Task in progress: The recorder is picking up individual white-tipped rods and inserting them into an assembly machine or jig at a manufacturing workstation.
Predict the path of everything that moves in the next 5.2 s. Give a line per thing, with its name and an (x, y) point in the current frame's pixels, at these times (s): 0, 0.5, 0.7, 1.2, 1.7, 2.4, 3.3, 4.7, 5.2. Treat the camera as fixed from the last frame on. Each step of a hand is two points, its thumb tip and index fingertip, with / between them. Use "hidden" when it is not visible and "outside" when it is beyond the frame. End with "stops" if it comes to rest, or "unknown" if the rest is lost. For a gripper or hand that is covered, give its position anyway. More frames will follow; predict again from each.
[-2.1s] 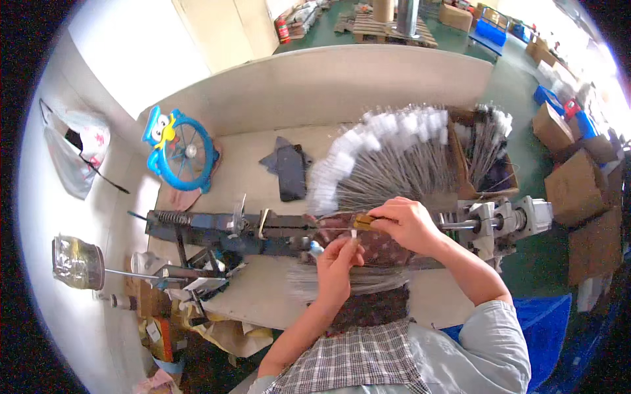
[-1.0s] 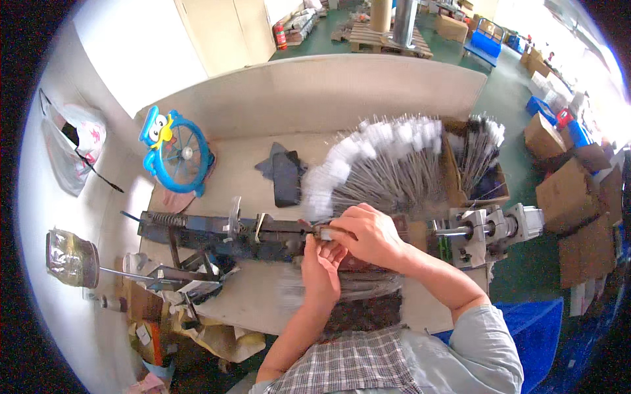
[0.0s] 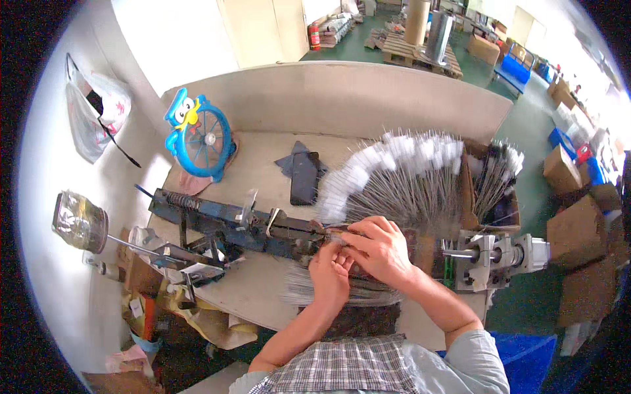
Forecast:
yellow bristle holder: (340, 237) (343, 236) (341, 237) (344, 238) (338, 246) (351, 252) (351, 252) hidden (342, 247)
white clamp lever handle: (314, 253) (314, 253) (314, 253) (314, 253) (314, 253) (314, 253) (317, 255) (330, 268) (317, 261)
wire brush rod: hidden hidden hidden hidden hidden hidden (366, 236) (383, 243) (378, 244)
white bristle tuft: (336, 239) (339, 239) (337, 239) (340, 239) (349, 240) (349, 240) (355, 248) hidden hidden
left hand: (334, 245)/(336, 243) (335, 243)/(337, 244) (330, 243)/(335, 243) (324, 242)/(339, 239) (312, 245)/(336, 239) (169, 291)/(180, 291) (302, 238)/(323, 250) (332, 264)/(325, 275) (335, 270)/(326, 266)
right hand: (351, 251)/(347, 236) (356, 251)/(354, 237) (352, 251)/(349, 237) (359, 252)/(360, 233) (389, 256)/(387, 251) (417, 293)/(413, 285) (414, 254)/(410, 250) (332, 240)/(335, 238) (353, 268)/(350, 258)

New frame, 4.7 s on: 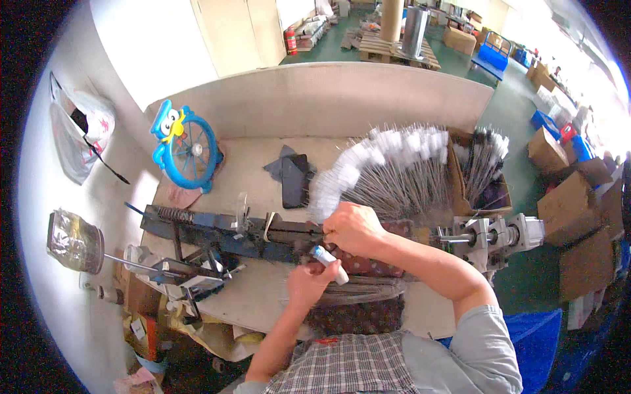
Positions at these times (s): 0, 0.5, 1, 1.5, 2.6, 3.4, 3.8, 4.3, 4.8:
yellow bristle holder: hidden (339, 244) (341, 252) (363, 240) (342, 237) (335, 237) stops
white clamp lever handle: (330, 265) (315, 260) (329, 264) stops
white bristle tuft: hidden hidden (229, 274) (259, 269) (337, 236) stops
left hand: (332, 262)/(326, 274) (335, 268)/(326, 265) (226, 275)/(234, 278) (264, 275)/(266, 277) (330, 239)/(341, 246) (333, 241)/(334, 240) (334, 243)/(333, 240) (335, 240)/(336, 241) (330, 237)/(334, 241)
right hand: (329, 238)/(332, 235) (353, 264)/(348, 254) (360, 259)/(347, 252) (377, 242)/(369, 233) (347, 233)/(346, 228) (350, 246)/(345, 233) stops

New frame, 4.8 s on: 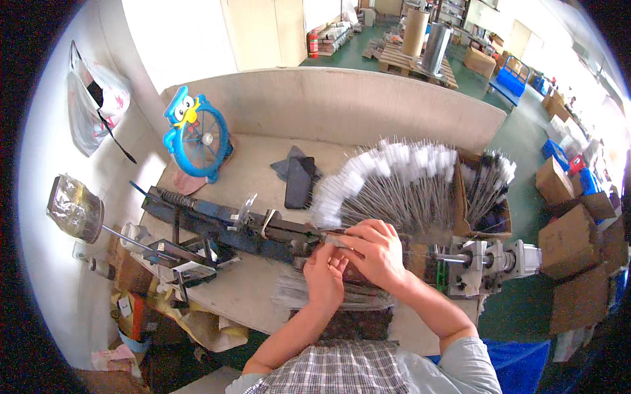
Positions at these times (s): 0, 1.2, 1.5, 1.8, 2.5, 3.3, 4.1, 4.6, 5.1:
yellow bristle holder: (335, 240) (342, 255) (342, 255) (342, 255) (342, 255) hidden hidden hidden (342, 268)
white clamp lever handle: (323, 270) (323, 270) (323, 270) (323, 270) (323, 270) (323, 270) (323, 271) (308, 264) (317, 271)
white bristle tuft: (334, 240) (356, 244) (356, 244) (356, 244) (356, 244) hidden hidden hidden hidden
left hand: (328, 244)/(331, 248) (183, 289)/(190, 289) (166, 290)/(174, 291) (229, 288)/(235, 283) (321, 293)/(337, 316) (382, 251)/(384, 235) (322, 268)/(313, 276) (318, 272)/(308, 265) (219, 267)/(226, 273)
right hand: (346, 253)/(344, 239) (368, 299)/(372, 293) (384, 294)/(384, 292) (397, 291)/(394, 288) (417, 289)/(414, 279) (411, 256)/(414, 255) (329, 245)/(332, 244) (341, 259)/(339, 250) (350, 273)/(346, 264)

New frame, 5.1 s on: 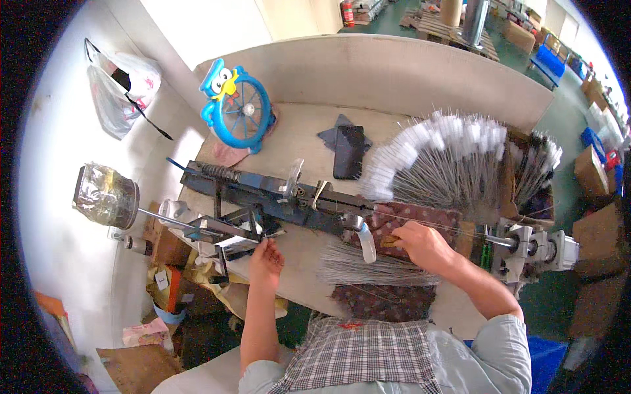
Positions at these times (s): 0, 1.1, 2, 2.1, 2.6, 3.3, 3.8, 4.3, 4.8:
yellow bristle holder: (391, 240) (415, 215) (384, 214) (383, 213) (381, 211) (382, 213) (386, 216) (386, 221) (388, 224)
white bristle tuft: (266, 237) (396, 210) (392, 212) (395, 211) (392, 212) (388, 213) (395, 215) (407, 212) (407, 212)
left hand: (263, 238)/(270, 243) (380, 220)/(386, 222) (365, 216)/(376, 216) (374, 217)/(377, 224) (382, 222)/(379, 219) (378, 221)/(381, 222) (366, 217)/(381, 214) (364, 224)/(376, 218) (204, 265)/(214, 264)
right hand: (398, 246)/(395, 237) (426, 221)/(427, 212) (388, 224)/(392, 208) (391, 226)/(392, 210) (395, 229)/(394, 214) (397, 228)/(398, 213) (411, 230)/(413, 215) (421, 256)/(422, 247) (408, 289)/(409, 281)

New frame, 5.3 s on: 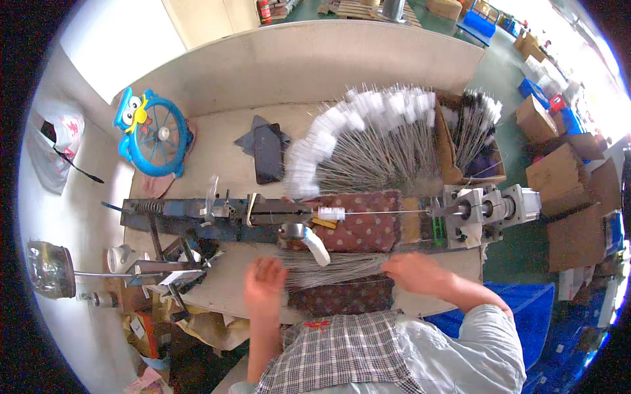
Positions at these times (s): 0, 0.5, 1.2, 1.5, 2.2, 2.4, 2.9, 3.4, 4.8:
yellow bristle holder: (324, 224) (324, 224) (324, 224) (324, 224) (324, 224) (324, 223) (323, 222) (323, 221) (347, 207)
white clamp lever handle: (315, 246) (315, 246) (315, 246) (315, 246) (315, 246) (315, 246) (315, 246) (310, 247) (295, 237)
wire brush rod: (370, 213) (370, 213) (375, 155) hidden hidden hidden hidden hidden hidden
wire brush rod: hidden hidden hidden (352, 208) (359, 208) (343, 215) (363, 216) hidden (341, 216)
left hand: (252, 265)/(259, 256) (244, 268)/(280, 270) (378, 190)/(378, 185) (341, 251)/(339, 233) (368, 196)/(388, 207) (354, 202)/(374, 208) (254, 252)/(277, 250) (309, 239)/(311, 243) (329, 231)/(335, 232)
right hand: (390, 278)/(390, 272) (416, 264)/(410, 257) (414, 204)/(411, 200) (375, 214)/(374, 209) (423, 213)/(423, 204) (398, 220)/(396, 214) (303, 219)/(303, 215) (331, 223)/(326, 218) (362, 213)/(360, 202)

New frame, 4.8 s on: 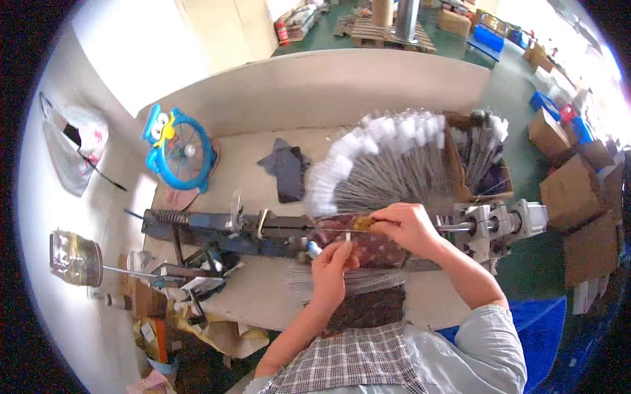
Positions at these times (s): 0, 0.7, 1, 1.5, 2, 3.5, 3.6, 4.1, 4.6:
yellow bristle holder: (364, 224) (342, 227) (333, 229) (326, 228) (331, 229) (334, 232) (332, 231) (341, 243) (341, 243)
white bristle tuft: (348, 237) (335, 227) (330, 231) (326, 229) (334, 228) (338, 232) (339, 228) (345, 229) (345, 229)
left hand: (346, 245)/(352, 246) (328, 235)/(334, 237) (327, 235)/(340, 239) (310, 235)/(326, 233) (331, 235)/(330, 234) (301, 239)/(329, 228) (301, 238)/(329, 228) (215, 296)/(222, 293) (204, 305)/(212, 306)
right hand: (376, 228)/(375, 218) (360, 226)/(360, 218) (340, 229)/(341, 224) (329, 240)/(331, 223) (352, 239)/(347, 227) (366, 245)/(366, 238) (371, 242)/(370, 236) (389, 275)/(388, 272) (402, 270)/(401, 266)

